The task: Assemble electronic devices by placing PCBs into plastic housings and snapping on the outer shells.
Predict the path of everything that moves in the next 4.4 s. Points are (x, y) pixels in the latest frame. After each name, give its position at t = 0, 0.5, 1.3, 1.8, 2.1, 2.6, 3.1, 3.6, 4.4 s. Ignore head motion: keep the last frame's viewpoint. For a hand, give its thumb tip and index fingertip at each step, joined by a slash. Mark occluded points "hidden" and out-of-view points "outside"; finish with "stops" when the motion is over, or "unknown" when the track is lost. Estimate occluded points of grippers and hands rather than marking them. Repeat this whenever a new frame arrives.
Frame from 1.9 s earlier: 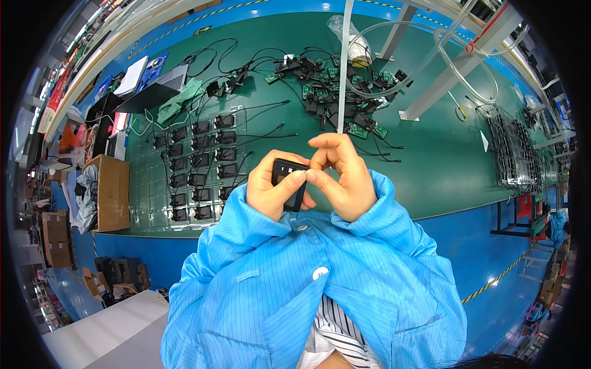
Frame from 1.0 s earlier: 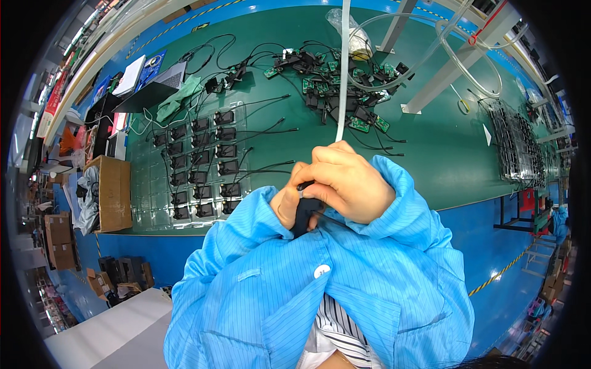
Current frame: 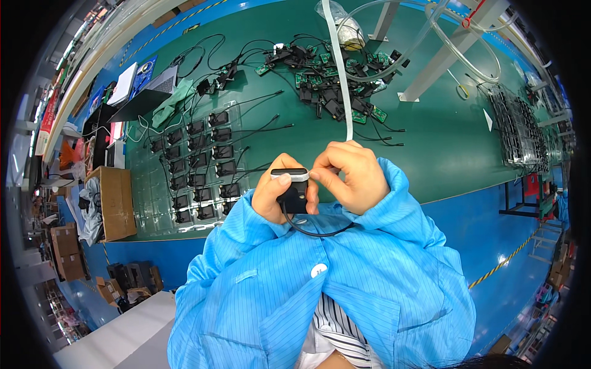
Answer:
black display device with cable: (291, 191) (291, 196) (316, 223) (183, 180) (151, 172) (162, 162) (155, 160) stops
black display device with cable: (227, 73) (227, 73) (227, 73) (227, 73) (227, 73) (227, 73) (227, 73) (230, 89) (249, 185)
long white tape strip: (344, 81) (337, 77) (318, 81) (344, 21) (351, 46) (336, 58) (359, 36) (415, 41) (321, 35)
left hand: (279, 170)/(302, 171) (274, 186)/(296, 179) (329, 210)/(353, 194) (164, 174)/(172, 158) (140, 174)/(147, 167) (153, 165)/(154, 169) (203, 91)/(201, 81) (234, 66)/(225, 61) (250, 187)/(236, 197)
right hand: (319, 174)/(322, 174) (325, 178)/(324, 177) (315, 191)/(291, 133) (310, 145)/(322, 104) (305, 137)/(325, 106) (291, 130)/(314, 103) (285, 146)/(282, 127) (307, 149)/(308, 125) (288, 140)/(268, 120)

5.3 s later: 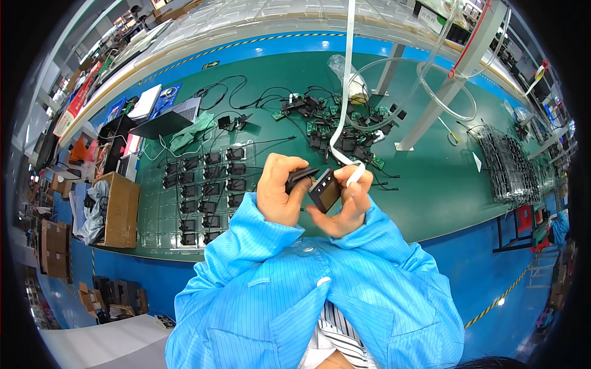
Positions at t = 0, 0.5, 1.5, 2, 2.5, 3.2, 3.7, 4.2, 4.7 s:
black display device with cable: (319, 187) (308, 199) (302, 182) (301, 196) (302, 195) (299, 197) (293, 198) (305, 223) (308, 203)
long white tape strip: (345, 92) (342, 97) (349, 93) (341, 110) (339, 104) (345, 105) (349, 114) (346, 117) (356, 118)
left hand: (304, 184)/(307, 164) (300, 178)/(304, 166) (306, 178)/(305, 160) (307, 192)/(310, 177) (307, 191)/(310, 176) (309, 189)/(306, 178) (298, 186)/(296, 180) (304, 205)/(318, 201) (294, 180)/(316, 187)
right hand: (309, 201)/(353, 181) (308, 219)/(325, 198) (310, 215)/(326, 166) (324, 193)/(316, 162) (321, 184)/(321, 145) (320, 185)/(321, 157) (322, 190)/(324, 184) (313, 204)/(310, 198) (333, 193)/(333, 188)

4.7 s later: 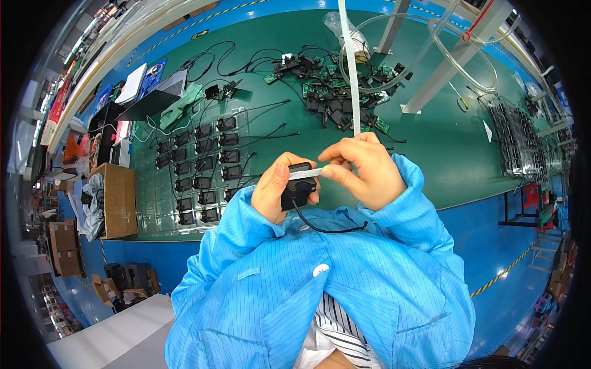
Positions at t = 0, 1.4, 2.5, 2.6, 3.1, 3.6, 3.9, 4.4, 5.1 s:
black display device with cable: (298, 186) (301, 223) (157, 185) (159, 181) (162, 178) stops
black display device with cable: (229, 90) (229, 90) (229, 90) (229, 90) (229, 90) (246, 77) (230, 78) (309, 137) (292, 160)
long white tape strip: (354, 81) (326, 71) (348, 52) (346, 52) (372, 44) (415, 49) (374, 23) (340, 37) (338, 27)
left hand: (279, 161)/(308, 164) (320, 235)/(293, 179) (145, 180)/(151, 181) (148, 181)/(152, 183) (202, 104)/(202, 94) (244, 87)/(243, 72) (247, 90)/(232, 59) (299, 137)/(299, 117) (283, 159)/(262, 144)
right hand: (328, 173)/(328, 166) (322, 217)/(302, 132) (311, 146)/(326, 119) (307, 142)/(325, 116) (305, 139)/(319, 114) (326, 145)/(347, 118) (308, 135)/(338, 94) (307, 172)/(343, 107) (287, 183)/(334, 113)

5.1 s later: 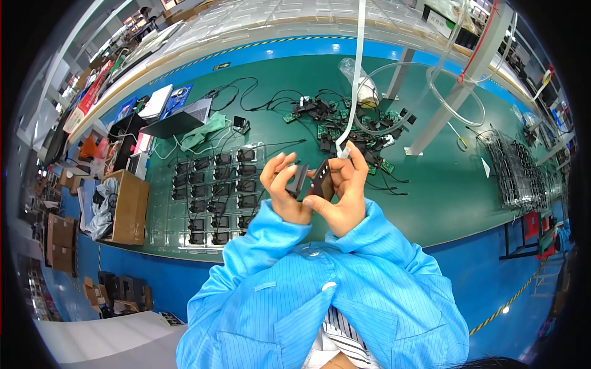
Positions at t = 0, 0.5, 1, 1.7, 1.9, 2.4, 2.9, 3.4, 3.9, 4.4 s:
black display device with cable: (314, 183) (322, 191) (317, 197) (326, 187) (320, 184) (317, 187) (318, 195) (308, 199) stops
long white tape strip: (357, 78) (354, 102) (356, 102) (358, 83) (357, 93) (349, 97) (350, 99) (357, 110) stops
left hand: (306, 182)/(292, 166) (312, 186)/(316, 170) (312, 182)/(308, 168) (317, 179)/(317, 156) (329, 183)/(324, 161) (326, 189)/(322, 164) (325, 201)/(325, 177) (316, 196)/(317, 178) (318, 196)/(317, 177) (322, 195)/(319, 177)
right hand: (308, 202)/(350, 147) (321, 204)/(356, 189) (321, 220)/(325, 179) (326, 218)/(347, 165) (325, 206)/(332, 171) (315, 210)/(339, 168) (334, 205)/(379, 151) (344, 192)/(337, 161) (328, 190)/(332, 153) (327, 188)/(334, 154)

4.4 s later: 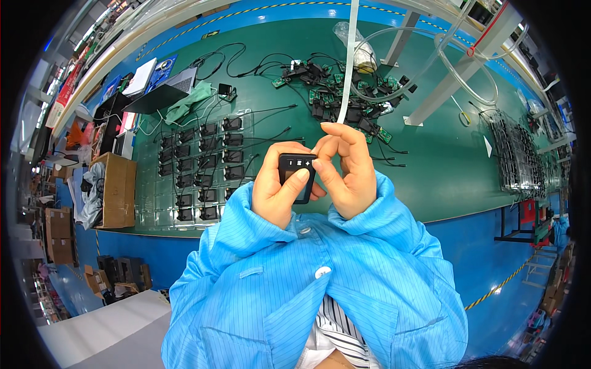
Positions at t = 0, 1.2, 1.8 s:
black display device with cable: (296, 177) (273, 179) (280, 173)
long white tape strip: (349, 72) (335, 81) (312, 80)
left hand: (308, 172)/(304, 151) (282, 169)/(277, 168) (297, 166)/(293, 156)
right hand: (314, 164)/(323, 125) (328, 168)/(323, 143) (314, 158)/(307, 156)

